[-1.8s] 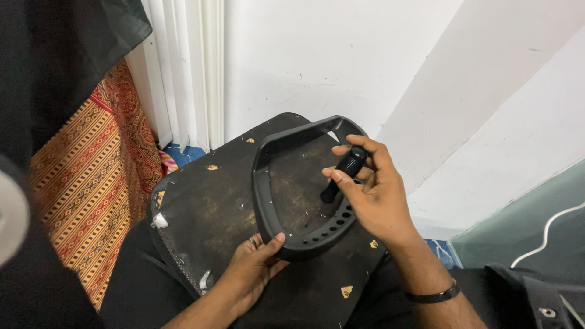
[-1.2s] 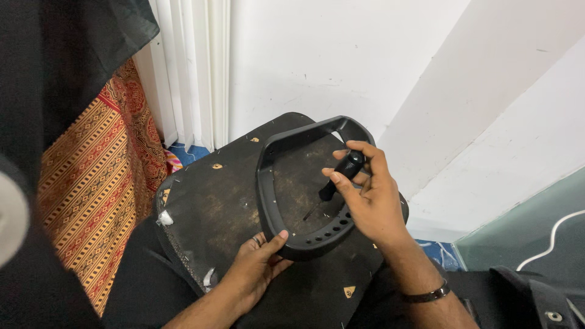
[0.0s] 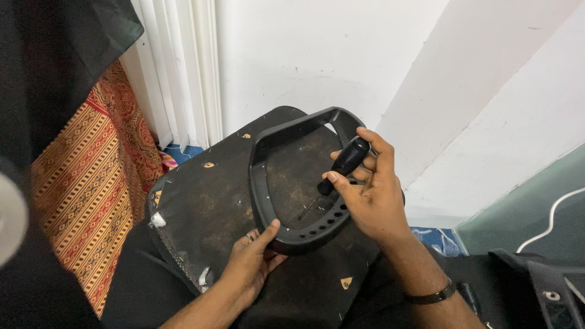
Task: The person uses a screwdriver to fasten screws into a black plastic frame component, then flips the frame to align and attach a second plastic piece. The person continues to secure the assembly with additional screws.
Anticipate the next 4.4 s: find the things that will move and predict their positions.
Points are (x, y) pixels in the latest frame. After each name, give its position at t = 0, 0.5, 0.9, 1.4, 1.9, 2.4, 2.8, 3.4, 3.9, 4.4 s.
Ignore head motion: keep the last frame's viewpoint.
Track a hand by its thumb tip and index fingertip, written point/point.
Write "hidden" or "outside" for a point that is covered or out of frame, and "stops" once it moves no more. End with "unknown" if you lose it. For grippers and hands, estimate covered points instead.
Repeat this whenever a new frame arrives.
black-handled screwdriver: (340, 170) (341, 172) (327, 173) (319, 171) (324, 168) (315, 168) (295, 173) (305, 172) stops
left hand: (276, 223)/(278, 236) (271, 221)/(277, 234) (271, 223)/(279, 236) (270, 223)/(278, 235) (270, 223)/(277, 236) (271, 224)/(277, 236) (271, 222)/(276, 234) (272, 225)/(275, 236) (278, 234)/(277, 233) (278, 237)/(275, 231)
right hand: (336, 174)/(363, 130) (335, 177)/(365, 134) (321, 179)/(344, 133) (316, 175)/(328, 130) (324, 168)/(337, 126) (307, 171)/(318, 127) (280, 171)/(280, 128) (294, 161)/(296, 133) (296, 167)/(302, 133) (302, 167)/(305, 131)

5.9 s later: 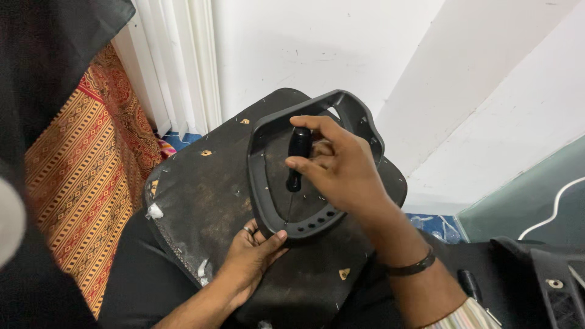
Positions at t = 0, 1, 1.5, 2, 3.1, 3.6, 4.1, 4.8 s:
black plastic armrest frame: (313, 166) (314, 165) (315, 165) (314, 167) (334, 175) (331, 180) stops
black-handled screwdriver: (297, 163) (307, 162) (326, 160) (405, 156) (348, 224) (356, 202) (355, 202) (342, 202)
small silver screw: hidden hidden hidden hidden hidden (324, 200) (309, 197) (308, 219)
left hand: (282, 232)/(278, 221) (283, 231)/(278, 222) (285, 229)/(277, 222) (276, 218)/(276, 217) (288, 211)/(296, 216) (294, 219)/(296, 220) (293, 220)/(291, 223) (289, 220)/(292, 223)
right hand: (285, 163)/(289, 119) (296, 164)/(314, 128) (319, 163)/(338, 115) (373, 152)/(377, 134) (320, 228)/(330, 213) (329, 192)/(325, 193) (314, 195)/(312, 194) (314, 218)/(312, 218)

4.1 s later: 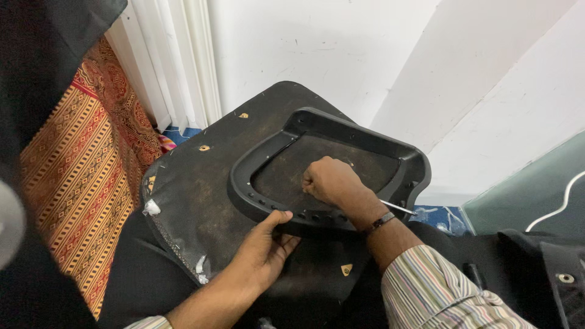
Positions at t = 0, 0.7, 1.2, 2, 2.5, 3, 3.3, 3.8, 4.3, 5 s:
black-handled screwdriver: (352, 195) (338, 195) (335, 193) (345, 132) (336, 153) (360, 159) (359, 157) (350, 165) (354, 158) (355, 157)
small silver screw: (305, 191) (304, 212) (304, 215) (302, 211) stops
right hand: (310, 189)/(308, 188) (310, 211)/(308, 211) (310, 212)/(311, 211) (340, 124)/(341, 97) (325, 155)/(351, 112) (353, 158)/(388, 120) (354, 157)/(384, 116) (342, 169)/(358, 126) (349, 161)/(373, 116) (352, 158)/(377, 114)

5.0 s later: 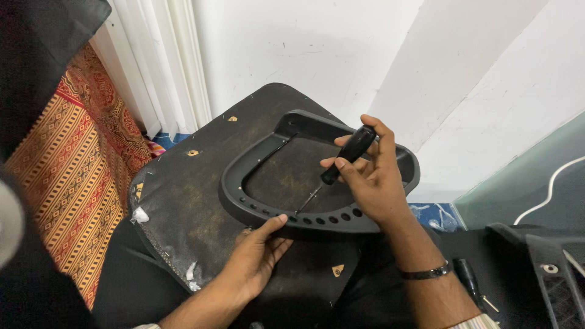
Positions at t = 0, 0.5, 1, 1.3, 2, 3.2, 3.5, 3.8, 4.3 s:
black-handled screwdriver: (345, 159) (338, 175) (353, 162) (352, 160) (343, 156) (341, 151) (337, 154) (333, 156) (329, 157)
left hand: (281, 218)/(286, 222) (283, 219)/(279, 223) (281, 218)/(285, 223) (282, 218)/(286, 221) (282, 219)/(281, 222) (280, 213)/(287, 219) (278, 213)/(277, 215) (279, 214)/(282, 217) (278, 217)/(274, 227)
right hand: (341, 160)/(365, 115) (334, 168)/(358, 150) (355, 156)/(385, 134) (352, 153)/(382, 127) (334, 159)/(366, 124) (342, 148)/(353, 107) (323, 145)/(352, 106) (334, 151)/(336, 121) (324, 153)/(345, 121)

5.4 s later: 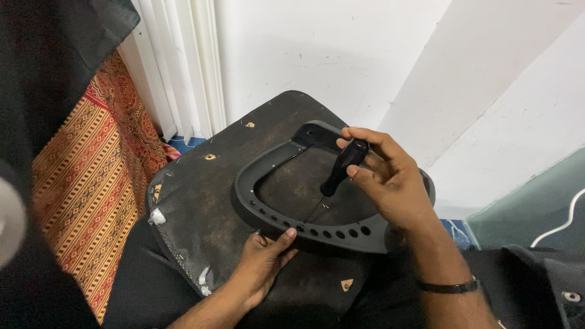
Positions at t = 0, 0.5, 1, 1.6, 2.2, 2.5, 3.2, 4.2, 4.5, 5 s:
black plastic armrest frame: (331, 189) (333, 188) (333, 188) (330, 188) (330, 187) (332, 187) (332, 188) (302, 190) stops
black-handled screwdriver: (342, 170) (346, 169) (348, 170) (350, 174) (346, 171) (343, 170) (366, 166) (393, 224) (358, 236) (370, 206)
left hand: (292, 230)/(294, 247) (292, 229)/(289, 239) (292, 232)/(288, 241) (294, 234)/(284, 239) (296, 231)/(292, 234) (295, 230)/(287, 232) (296, 230)/(289, 232) (227, 158)/(241, 165) (241, 179)/(255, 185) (278, 224)/(276, 226)
right hand: (347, 169)/(349, 132) (345, 165)/(350, 127) (346, 165)/(355, 128) (348, 172)/(363, 143) (349, 175)/(364, 139) (344, 167)/(356, 130) (365, 155)/(398, 136) (351, 269)/(341, 216) (329, 273)/(317, 234) (341, 201)/(335, 197)

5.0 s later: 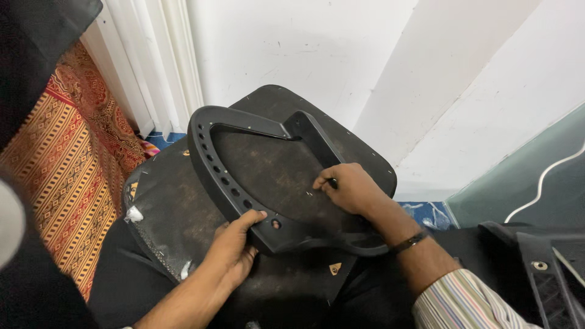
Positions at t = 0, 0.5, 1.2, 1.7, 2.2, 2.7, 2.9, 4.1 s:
black-handled screwdriver: (350, 192) (342, 196) (320, 206) (316, 201) (325, 172) (341, 164) (335, 164) (315, 176)
small silver screw: (310, 194) (309, 194) (277, 219) (278, 220) (275, 215) (276, 214) (275, 214) (270, 214)
right hand: (322, 189)/(316, 186) (310, 194)/(311, 194) (284, 218)/(283, 219) (280, 219)/(282, 216) (310, 169)/(312, 137) (338, 163)/(353, 129) (340, 159)/(361, 127) (307, 170)/(319, 151)

